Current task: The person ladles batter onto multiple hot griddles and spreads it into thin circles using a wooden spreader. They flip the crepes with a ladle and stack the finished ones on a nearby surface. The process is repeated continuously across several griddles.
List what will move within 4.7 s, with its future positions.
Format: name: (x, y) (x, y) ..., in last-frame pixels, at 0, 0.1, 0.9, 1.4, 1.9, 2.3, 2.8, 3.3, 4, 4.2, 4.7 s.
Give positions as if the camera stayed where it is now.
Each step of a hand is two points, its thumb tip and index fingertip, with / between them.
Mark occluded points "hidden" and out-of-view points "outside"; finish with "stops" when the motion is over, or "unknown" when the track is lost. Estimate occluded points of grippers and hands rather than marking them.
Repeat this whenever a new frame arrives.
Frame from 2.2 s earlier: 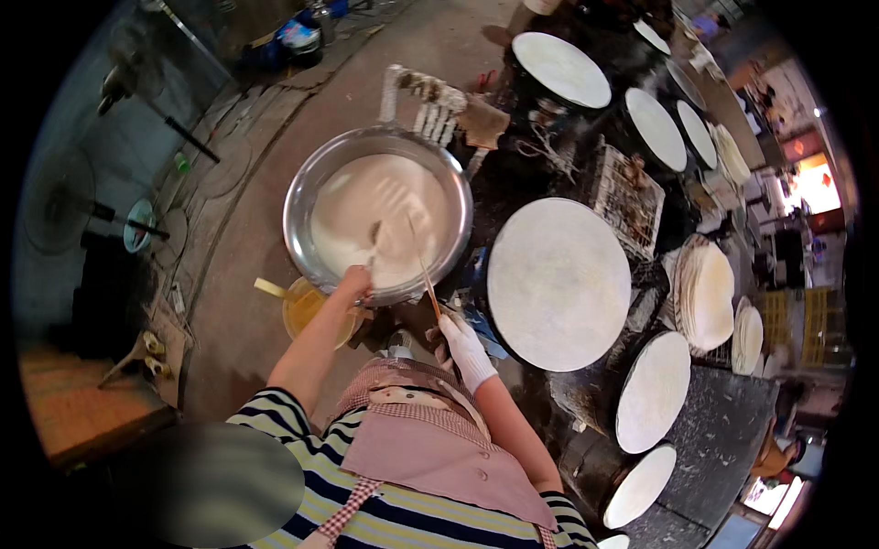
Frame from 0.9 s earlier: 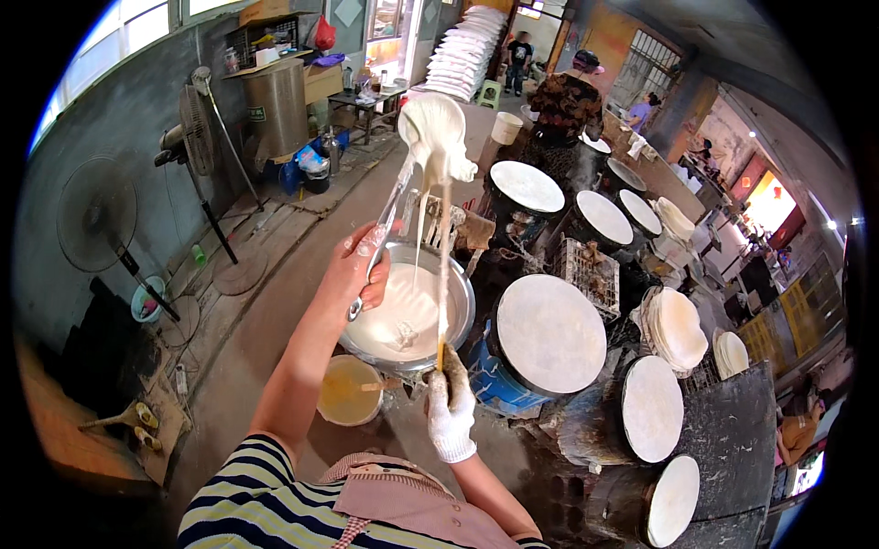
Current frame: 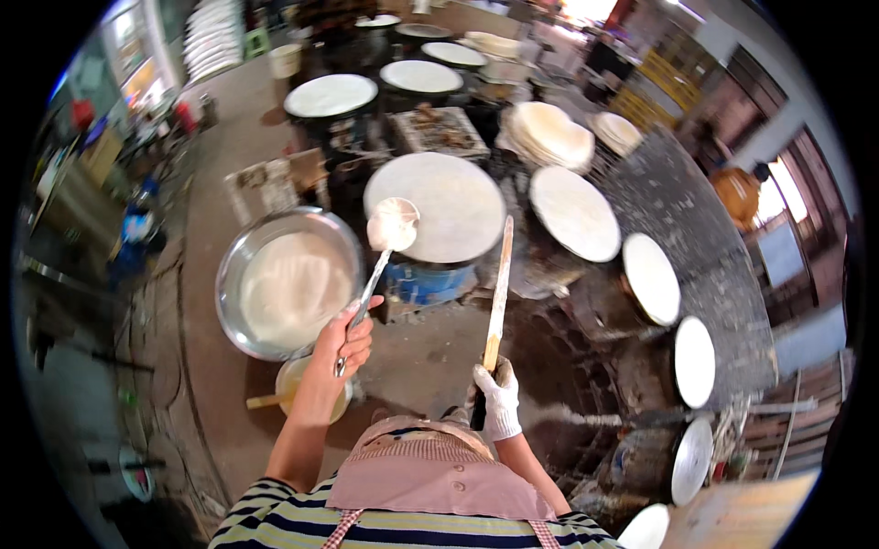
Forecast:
metal ladle: (376, 274) (425, 271) (675, 408) (682, 469) (679, 463) (706, 412) (717, 390) (710, 379) (704, 372) (700, 364) (689, 368)
long wooden spreader with black handle: (497, 316) (534, 334) (644, 433) (644, 481) (640, 477) (667, 461) (667, 449) (665, 443) (667, 445) (665, 479) (662, 470)
left hand: (354, 304)/(378, 302) (394, 313)/(417, 315) (658, 400)/(657, 414) (675, 455)/(670, 459) (671, 446)/(676, 448) (693, 401)/(696, 400) (708, 378)/(702, 389) (702, 365)/(695, 377) (696, 361)/(689, 372) (691, 355)/(685, 366) (679, 364)/(675, 371)
right hand: (478, 370)/(482, 361) (507, 380)/(514, 367) (611, 456)/(613, 450) (625, 476)/(621, 477) (632, 461)/(626, 469) (656, 456)/(653, 460) (652, 452)/(649, 452) (648, 453)/(645, 451) (655, 458)/(651, 456) (654, 482)/(649, 480) (653, 482)/(649, 479)

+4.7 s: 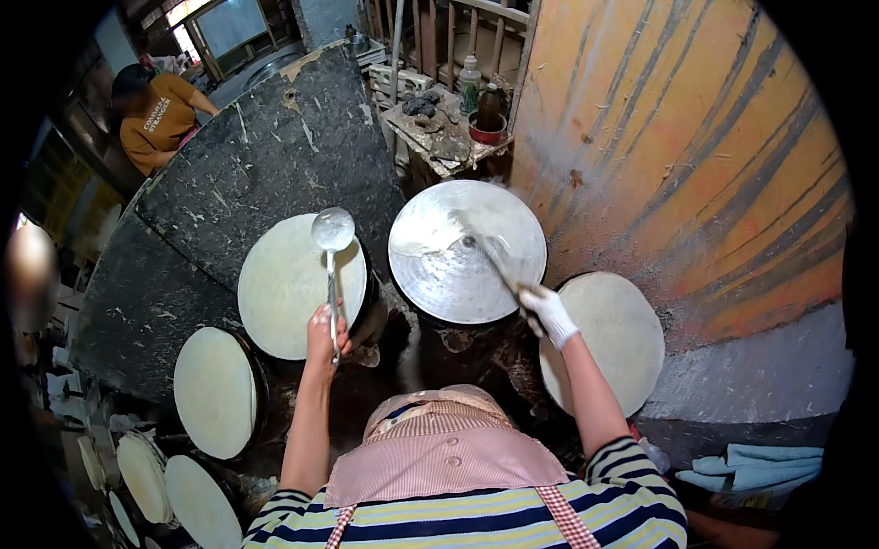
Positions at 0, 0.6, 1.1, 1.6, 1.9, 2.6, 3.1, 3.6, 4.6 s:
metal ladle: (331, 274) (377, 303) (377, 288) (405, 289) (338, 302) (330, 317) (342, 324) (359, 347) (364, 308)
long wooden spreader with black handle: (501, 270) (476, 237) (483, 264) (437, 308) (442, 303) (446, 314) (482, 315) (457, 342) (530, 274)
left hand: (326, 307)/(340, 304) (378, 342)/(388, 343) (374, 330)/(384, 324) (391, 334)/(406, 331) (333, 344)/(348, 331) (323, 356)/(338, 346) (338, 366)/(352, 354) (360, 386)/(371, 374) (354, 346)/(371, 341)
right hand: (520, 295)/(515, 287) (496, 263)/(491, 257) (502, 299)/(497, 291) (430, 328)/(436, 307) (425, 334)/(428, 332) (437, 348)/(440, 341) (476, 347)/(476, 344) (476, 386)/(468, 375) (523, 310)/(537, 291)

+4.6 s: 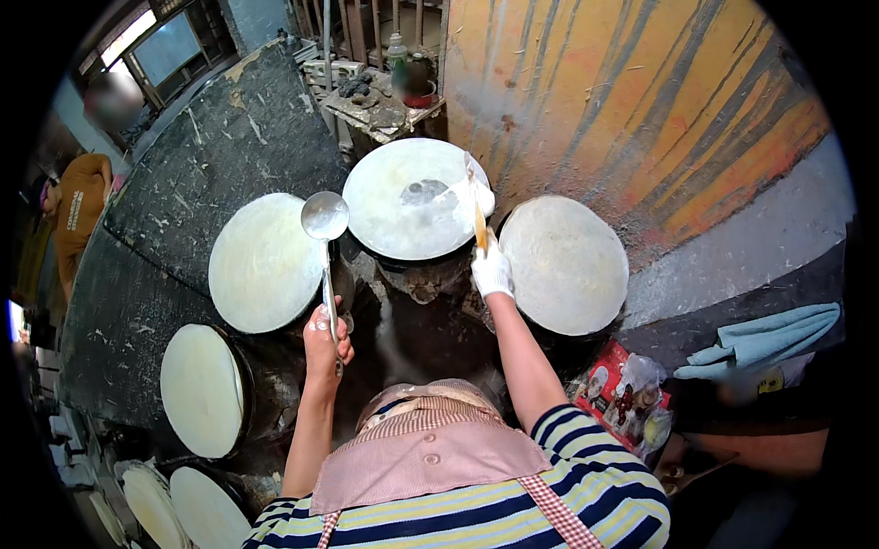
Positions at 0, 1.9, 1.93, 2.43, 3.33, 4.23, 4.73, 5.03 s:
metal ladle: (327, 269) (338, 275) (339, 276) (363, 253) (343, 236) (359, 306) (400, 349) (405, 340)
long wooden spreader with black handle: (478, 217) (466, 232) (457, 236) (431, 233) (410, 252) (433, 286) (463, 275) (482, 273)
left hand: (324, 306)/(339, 302) (327, 315)/(346, 311) (329, 315)/(348, 312) (359, 280)/(373, 282) (333, 269)/(354, 264) (345, 343)/(365, 331) (380, 387)/(402, 374) (383, 380)/(403, 376)
right hand: (479, 251)/(489, 231) (465, 269)/(468, 262) (458, 272)/(460, 265) (454, 263)/(451, 257) (429, 278)/(429, 270) (464, 323)/(465, 307) (465, 329)/(466, 316) (494, 322)/(494, 312)

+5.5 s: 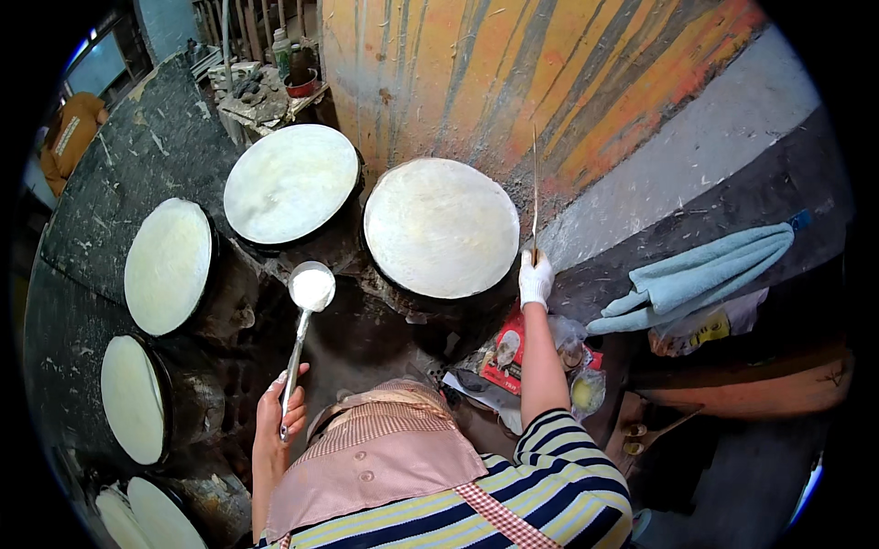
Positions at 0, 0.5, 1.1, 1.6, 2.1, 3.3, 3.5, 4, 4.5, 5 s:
metal ladle: (301, 338) (312, 362) (315, 382) (293, 411) outside outside outside stops
long wooden spreader with black handle: (534, 213) (511, 184) (500, 187) (422, 102) (157, 312) outside outside outside (111, 445) (119, 441)
thin round crepe: (441, 228) (438, 229) (439, 230) (420, 217) (270, 327) (119, 542) (129, 544) outside stops
left hand: (280, 378)/(303, 369) (304, 415)/(323, 398) (318, 435)/(334, 413) (314, 458)/(324, 436) outside outside outside outside outside outside
right hand: (524, 250)/(532, 252) (501, 220)/(513, 221) (501, 220)/(511, 220) (497, 177)/(505, 160) (224, 284)/(232, 261) (141, 533)/(139, 535) (152, 533)/(151, 535) outside/(154, 547) (126, 438)/(130, 426) (141, 440)/(140, 424)

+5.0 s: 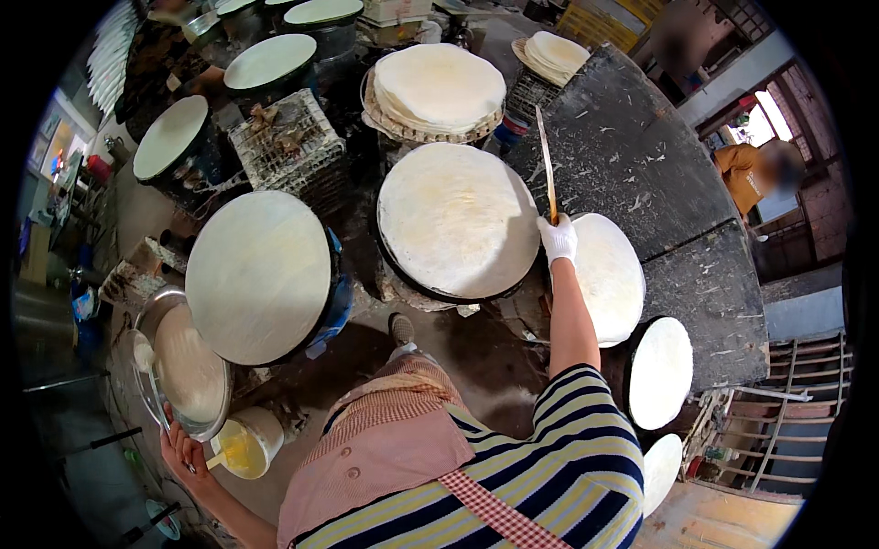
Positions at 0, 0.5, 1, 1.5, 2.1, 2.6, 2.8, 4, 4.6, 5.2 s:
metal ladle: (157, 393) (158, 396) (163, 403) (228, 406) (229, 411) (234, 435) (234, 439) hidden (214, 385) (214, 385)
long wooden spreader with black handle: (548, 178) (345, 176) (355, 174) (500, 75) outside (515, 85) (499, 88) (191, 343) (191, 414) (188, 369)
thin round crepe: (457, 221) (462, 221) (460, 220) (520, 225) (472, 33) (446, 89) stops
small brown wiping rag: (290, 143) (290, 143) (290, 143) (290, 143) (290, 143) (290, 143) (290, 143) (290, 143) (300, 156) (481, 155)
left hand: (158, 427)/(163, 404) (164, 440)/(167, 417) (170, 439)/(171, 418) (217, 413)/(224, 402) (223, 415)/(233, 420) (228, 455)/(238, 455) (232, 463)/(240, 463) (215, 307)/(225, 282) (198, 386)/(213, 360) (186, 346)/(203, 320)
right hand: (541, 216)/(549, 220) (396, 181)/(381, 169) (422, 174)/(414, 169) (554, 142)/(541, 137) (554, 7)/outside (481, 135)/(480, 125) (472, 135)/(470, 126) (287, 244)/(274, 233) (297, 171)/(304, 147) (484, 168)/(493, 168)

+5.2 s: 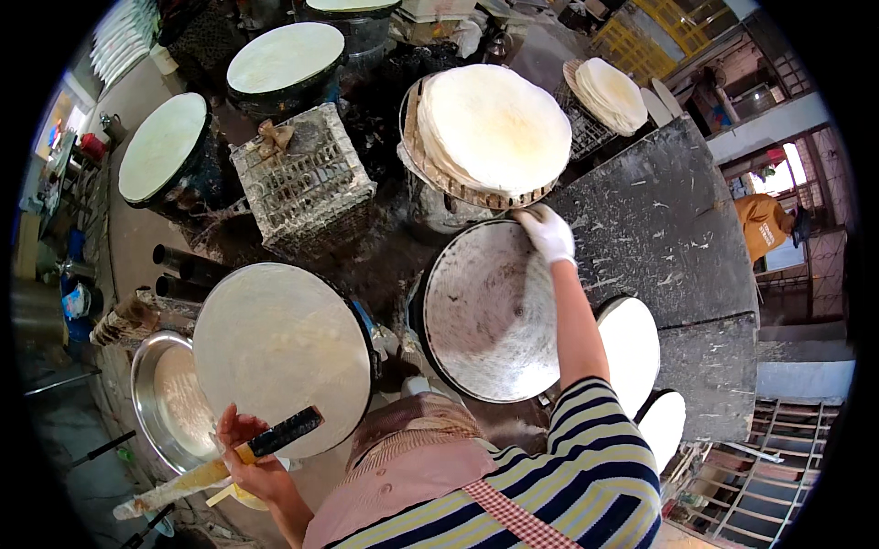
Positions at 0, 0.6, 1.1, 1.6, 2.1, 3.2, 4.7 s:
metal ladle: (233, 443) (233, 443) (233, 443) (233, 443) (233, 443) (233, 443) (236, 403)
long wooden spreader with black handle: (222, 465) (246, 459) (241, 439) (228, 474) (254, 503) (279, 540) (255, 406)
small brown wiping rag: (522, 213) (554, 235) (518, 384) (447, 365) (458, 379) (363, 170) hidden
left hand: (215, 440)/(227, 410) (231, 434)/(247, 401) (230, 417)/(258, 389) (225, 452)/(245, 427) (238, 486)/(244, 457) (262, 529)/(258, 499) (257, 428)/(258, 425)
right hand: (522, 224)/(528, 220) (553, 236)/(558, 244) (506, 388)/(506, 388) (455, 382)/(445, 371) (477, 391)/(465, 381) (368, 169)/(377, 158) (290, 430)/(288, 412)

